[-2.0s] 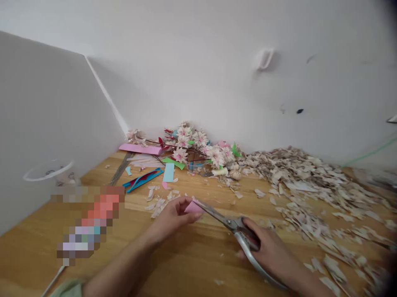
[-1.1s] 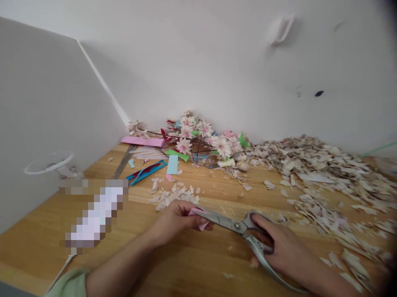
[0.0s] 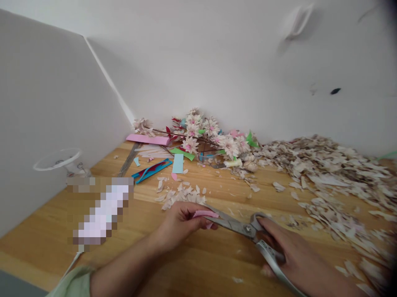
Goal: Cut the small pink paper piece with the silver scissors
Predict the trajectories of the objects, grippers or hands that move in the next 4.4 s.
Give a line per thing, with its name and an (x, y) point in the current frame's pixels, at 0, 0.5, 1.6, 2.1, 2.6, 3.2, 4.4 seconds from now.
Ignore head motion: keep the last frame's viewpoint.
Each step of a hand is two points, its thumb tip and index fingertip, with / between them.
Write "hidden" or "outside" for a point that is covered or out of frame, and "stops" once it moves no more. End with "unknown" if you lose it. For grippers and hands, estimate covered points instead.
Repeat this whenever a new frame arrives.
left hand: (212, 224)/(218, 218) (213, 223)/(219, 218) (218, 222)/(218, 227) (217, 221)/(218, 228) (214, 222)/(217, 222) stops
right hand: (263, 264)/(253, 226) (262, 265)/(251, 229) (263, 263)/(258, 242) (260, 265)/(258, 241) (263, 262)/(253, 233) (265, 261)/(254, 240) (263, 265)/(259, 239)

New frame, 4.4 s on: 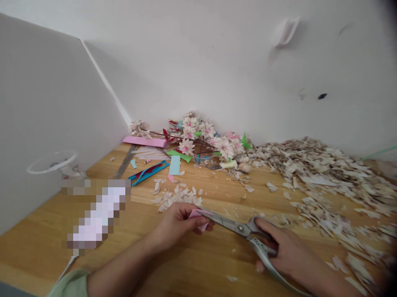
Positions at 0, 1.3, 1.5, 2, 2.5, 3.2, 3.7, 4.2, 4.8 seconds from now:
right hand: (256, 264)/(253, 238) (254, 262)/(250, 238) (255, 264)/(252, 238) (256, 260)/(253, 239) (255, 257)/(254, 237) (257, 254)/(253, 234) (260, 262)/(247, 226) (256, 262)/(245, 229) (255, 262)/(253, 241)

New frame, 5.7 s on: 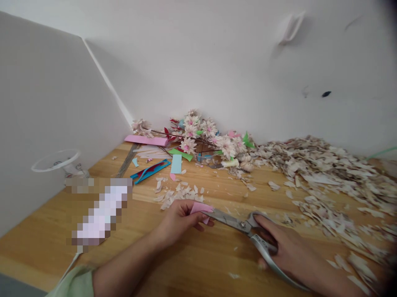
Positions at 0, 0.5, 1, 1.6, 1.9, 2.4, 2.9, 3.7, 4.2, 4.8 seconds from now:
right hand: (262, 256)/(251, 231) (255, 256)/(252, 235) (259, 259)/(256, 236) (257, 257)/(255, 234) (259, 256)/(254, 233) (256, 260)/(254, 233) (256, 257)/(256, 234) (256, 257)/(255, 234) (258, 256)/(260, 238) (260, 254)/(254, 229)

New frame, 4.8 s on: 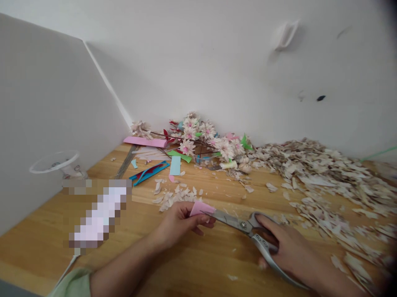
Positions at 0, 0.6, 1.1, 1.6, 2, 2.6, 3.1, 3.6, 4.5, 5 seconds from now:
right hand: (259, 256)/(253, 230) (257, 258)/(252, 236) (256, 260)/(251, 237) (256, 261)/(257, 241) (256, 263)/(254, 237) (260, 261)/(249, 233) (256, 262)/(249, 237) (255, 263)/(253, 239) stops

